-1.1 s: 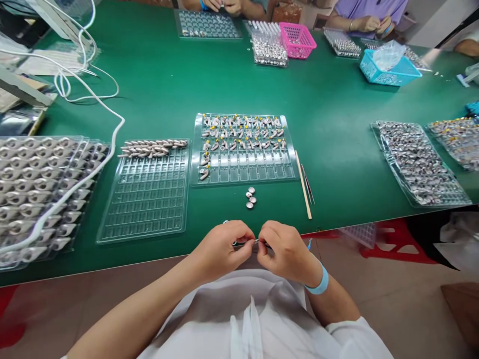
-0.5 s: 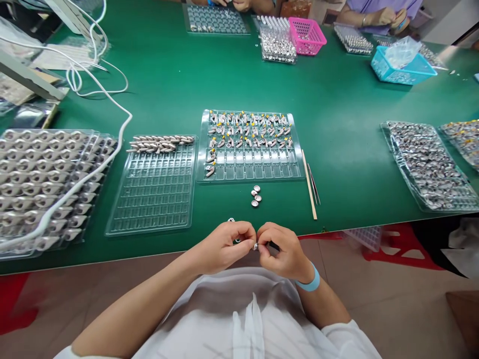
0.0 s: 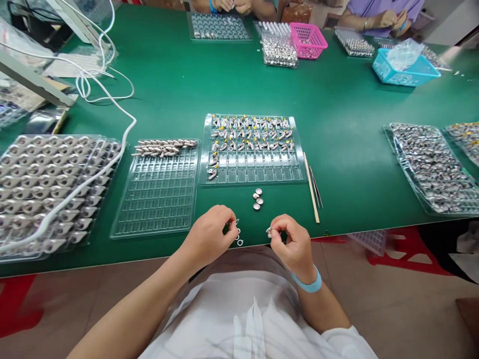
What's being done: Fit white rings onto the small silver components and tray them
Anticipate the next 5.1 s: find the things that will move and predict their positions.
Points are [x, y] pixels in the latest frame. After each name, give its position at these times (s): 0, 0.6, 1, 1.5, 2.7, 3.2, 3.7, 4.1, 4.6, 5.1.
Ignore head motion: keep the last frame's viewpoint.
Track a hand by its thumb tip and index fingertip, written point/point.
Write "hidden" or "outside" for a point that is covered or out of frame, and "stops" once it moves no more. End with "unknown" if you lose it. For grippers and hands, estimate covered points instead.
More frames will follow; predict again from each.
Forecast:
small silver component with yellow tab: [269, 232] [276, 229] [280, 232] [264, 245] [262, 236] [262, 236] [259, 238] [260, 240] [262, 239] [267, 231]
round silver disc: [256, 206] [257, 207] [257, 212] [263, 229] hidden hidden hidden hidden hidden hidden
left hand: [232, 222]/[233, 228] [256, 210]/[257, 209] [254, 215]/[255, 216] [260, 233]/[262, 225] [256, 238]/[269, 230] [257, 238]/[263, 232] [256, 239]/[262, 235] [254, 242]/[264, 239] [258, 241]/[261, 235] [264, 235]/[259, 234]
right hand: [275, 233]/[274, 237] [280, 229]/[279, 233] [285, 232]/[284, 236] [271, 250]/[267, 253] [268, 236]/[269, 243] [267, 236]/[267, 242] [264, 239]/[267, 243] [264, 239]/[267, 245] [262, 238]/[266, 240] [266, 240]/[267, 217]

